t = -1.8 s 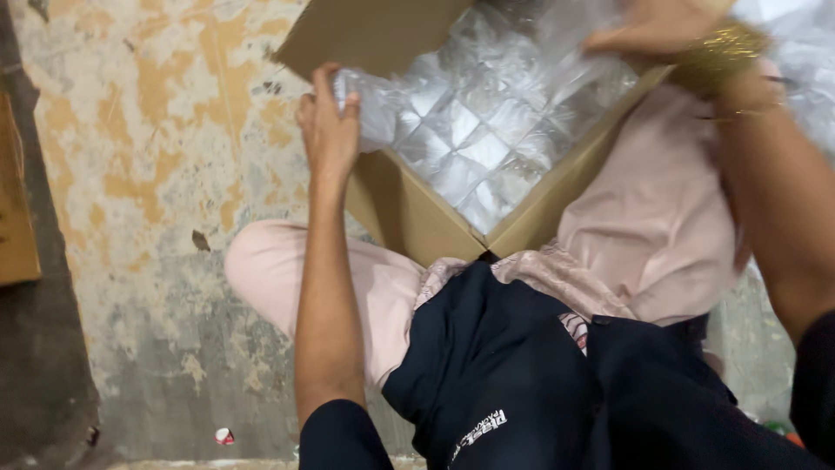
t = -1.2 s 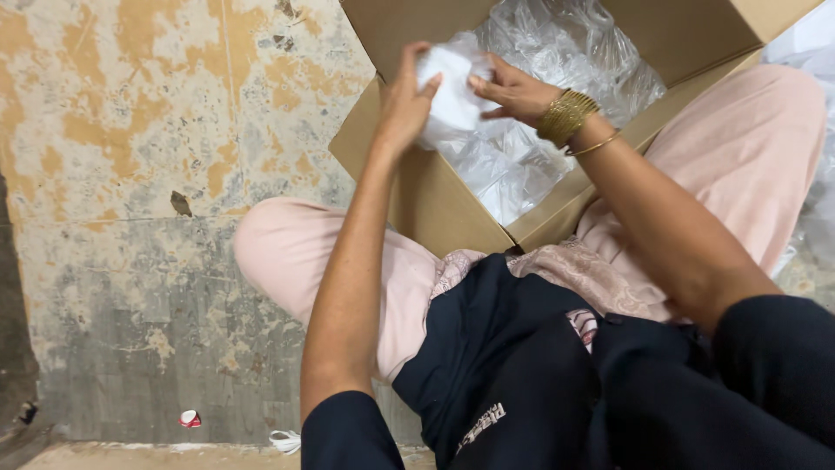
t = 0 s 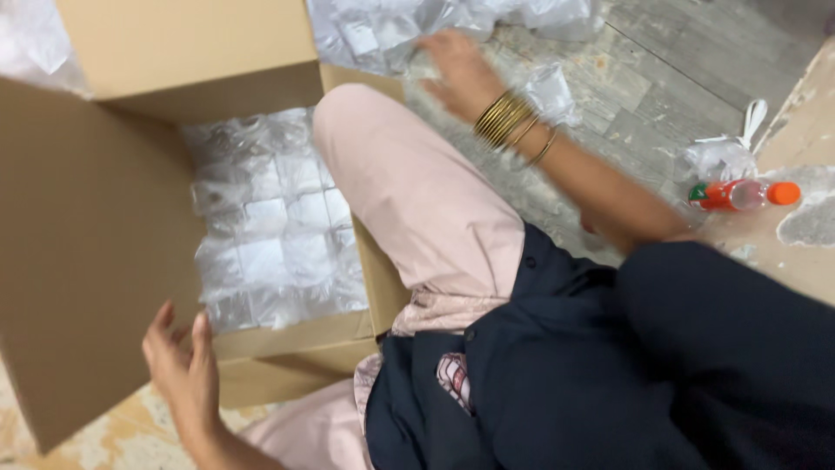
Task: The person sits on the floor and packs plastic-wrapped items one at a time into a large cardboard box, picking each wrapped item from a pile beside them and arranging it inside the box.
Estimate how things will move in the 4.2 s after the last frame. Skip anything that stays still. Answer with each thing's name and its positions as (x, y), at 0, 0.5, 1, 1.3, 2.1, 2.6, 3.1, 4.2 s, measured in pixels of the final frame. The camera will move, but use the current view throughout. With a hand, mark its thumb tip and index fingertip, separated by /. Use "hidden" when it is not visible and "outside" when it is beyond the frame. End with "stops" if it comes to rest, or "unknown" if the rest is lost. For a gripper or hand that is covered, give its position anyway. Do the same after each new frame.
plastic-wrapped white box: hidden hidden (523, 42) (482, 86) hidden hidden hidden hidden
plastic-wrapped white box: hidden hidden hidden hidden hidden (403, 1) (317, 212) hidden
left hand: (201, 323)/(167, 310) (160, 432)/(132, 425) (185, 354)/(159, 339) (198, 348)/(169, 331) (256, 333)/(214, 330) (258, 336)/(217, 329) (294, 334)/(242, 321) (259, 329)/(207, 320)
right hand: (420, 90)/(419, 50) (501, 27)/outside (511, 27)/(545, 4) (482, 72)/(507, 45) (457, 119)/(440, 85) (402, 57)/outside (363, 243)/(313, 217) (413, 129)/(383, 102)

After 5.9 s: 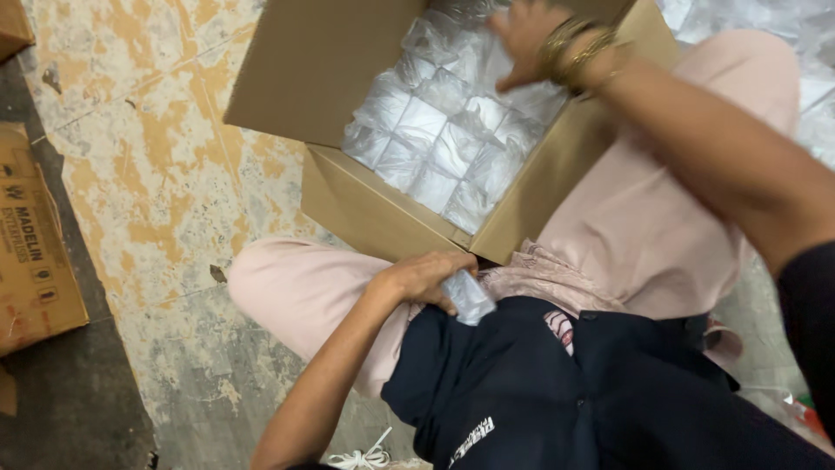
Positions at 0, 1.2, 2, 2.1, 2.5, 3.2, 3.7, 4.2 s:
plastic-wrapped white box: hidden (772, 82) (756, 49) (683, 81) (401, 49) (357, 107) (375, 88) (406, 57)
plastic-wrapped white box: hidden (757, 168) (757, 168) (757, 168) (741, 159) (436, 10) hidden hidden
left hand: (455, 309)/(472, 264) (398, 140)/(383, 115) (588, 124)/(570, 61) (659, 124)/(640, 9) (388, 68)/(327, 51) (358, 108)/(317, 91) (385, 87)/(337, 75) (381, 167)/(324, 134)

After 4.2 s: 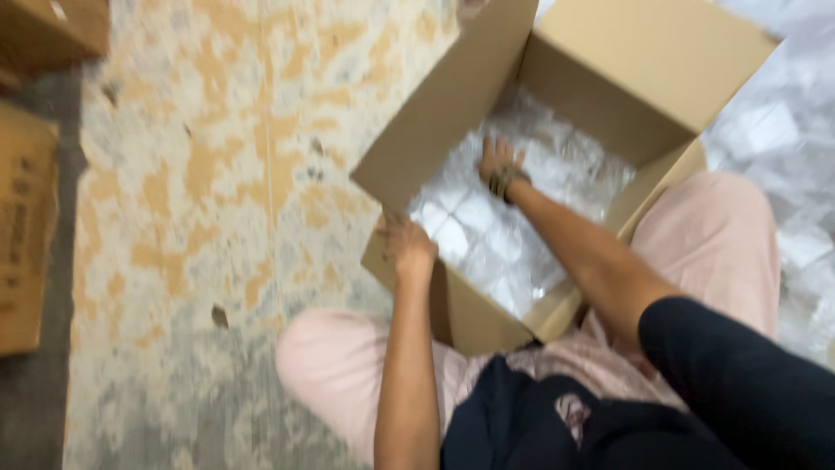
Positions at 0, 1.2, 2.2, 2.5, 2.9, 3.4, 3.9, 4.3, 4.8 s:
plastic-wrapped white box: hidden hidden (433, 180) (441, 184) (456, 175) (472, 195) (517, 182) (551, 184) hidden
plastic-wrapped white box: hidden hidden (773, 271) (617, 113) (582, 167) (579, 213) hidden hidden hidden
left hand: (432, 241)/(388, 203) (515, 207)/(499, 177) (424, 178)/(407, 156) (440, 176)/(417, 164) (452, 163)/(427, 147) (471, 178)/(446, 161) (522, 189)/(495, 166) (515, 180)/(488, 158) (515, 166)/(503, 150)
right hand: (465, 158)/(481, 120) (684, 307)/(724, 300) (757, 270)/(773, 273) (655, 155)/(660, 109) (565, 195)/(575, 160) (562, 252)/(569, 221) (526, 216)/(524, 153) (552, 225)/(541, 178) (538, 205)/(532, 157)

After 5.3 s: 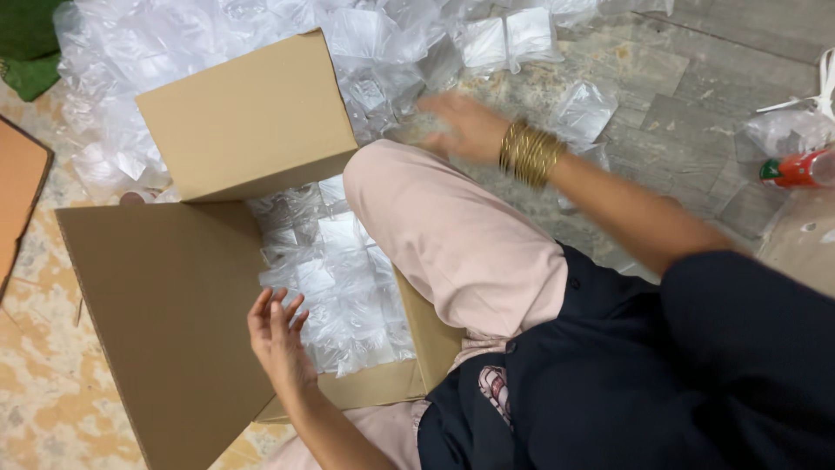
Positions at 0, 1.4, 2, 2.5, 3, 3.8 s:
plastic-wrapped white box: hidden (473, 48) (275, 309) outside outside (272, 348)
plastic-wrapped white box: hidden hidden (424, 95) (424, 95) (444, 78) (244, 258)
left hand: (275, 305)/(269, 292) (319, 295)/(306, 272) (275, 322)/(255, 301) outside outside (295, 350)/(266, 351)
right hand: (424, 141)/(412, 100) (458, 98)/(490, 15) (375, 194)/(350, 147) (343, 3)/outside (440, 135)/(426, 97) (278, 266)/(227, 233)

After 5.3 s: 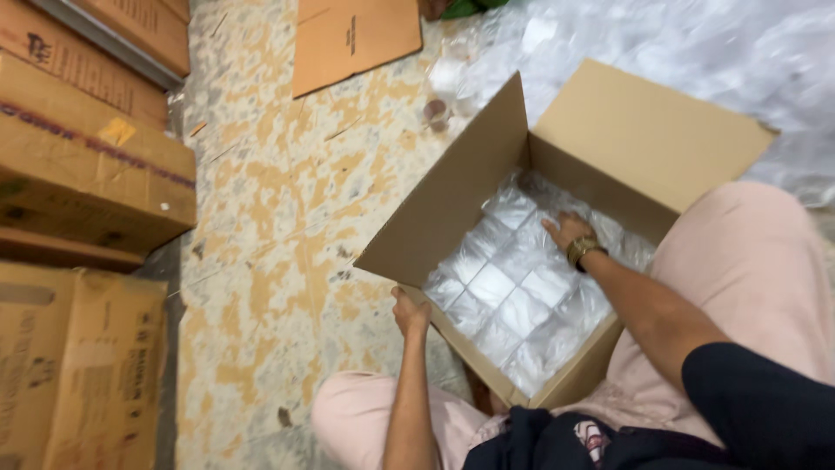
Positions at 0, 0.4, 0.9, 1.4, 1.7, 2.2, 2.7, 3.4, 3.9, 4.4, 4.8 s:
plastic-wrapped white box: hidden hidden hidden hidden hidden (746, 227) (740, 206) (728, 307) (420, 281) (479, 260) (489, 255)
plastic-wrapped white box: outside outside outside outside outside outside outside outside outside (672, 203) (627, 236)
left hand: (426, 299)/(400, 285) (442, 287)/(409, 270) (279, 289)/(299, 258) (217, 365)/(236, 321) (194, 402)/(209, 348) (354, 293)/(307, 279) (417, 377)/(405, 333) (658, 372)/(619, 275) (429, 292)/(403, 279) (475, 266)/(453, 255) (478, 262)/(464, 253)
right hand: (532, 214)/(550, 208) (568, 230)/(582, 234) (560, 284)/(586, 266) (582, 237)/(582, 208) (791, 198)/(832, 160) (803, 315)/outside (722, 217)/(742, 177) (809, 348)/outside (800, 370)/outside (676, 224)/(710, 193) (625, 261)/(599, 209)

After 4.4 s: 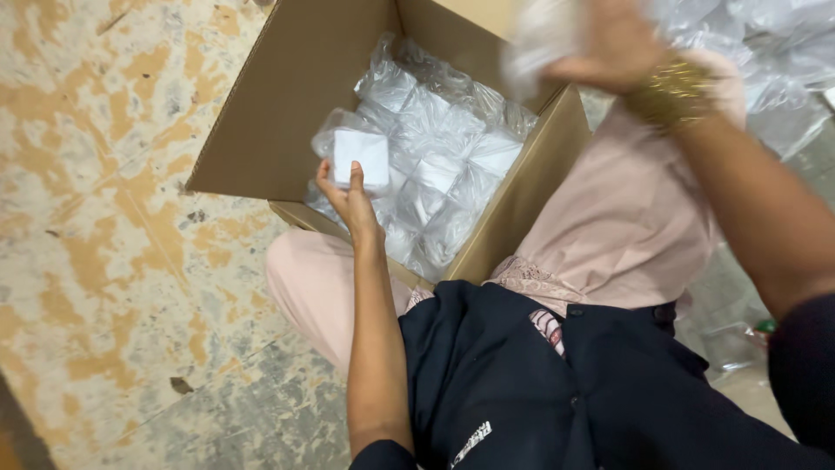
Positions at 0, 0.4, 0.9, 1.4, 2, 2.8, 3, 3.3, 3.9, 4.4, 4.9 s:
plastic-wrapped white box: (357, 157) (368, 148) (385, 152) (421, 71) hidden hidden hidden hidden hidden hidden hidden
plastic-wrapped white box: (543, 44) (512, 91) (522, 109) hidden hidden hidden hidden hidden hidden hidden hidden
plastic-wrapped white box: hidden hidden hidden hidden hidden hidden hidden hidden (685, 128) (651, 118) (499, 164)
red tape roll: hidden hidden hidden hidden hidden hidden hidden hidden hidden (464, 203) (402, 217)
left hand: (353, 162)/(325, 156) (355, 158)/(338, 151) (373, 156)/(351, 146) (407, 134)/(367, 128) (396, 143)/(373, 135) (397, 150)/(392, 141) (399, 157)/(395, 149) (399, 159)/(394, 146) (608, 219)/(569, 96) (507, 188)/(515, 135) (425, 215)/(409, 177)
right hand: (546, 71)/(575, 29) (503, 125)/(472, 71) (496, 182)/(496, 127) (437, 124)/(403, 69) (443, 142)/(453, 79) (630, 185)/(639, 172) (626, 228)/(644, 212) (621, 240)/(655, 217) (663, 174)/(654, 143) (667, 98)/(605, 89) (508, 161)/(468, 121)

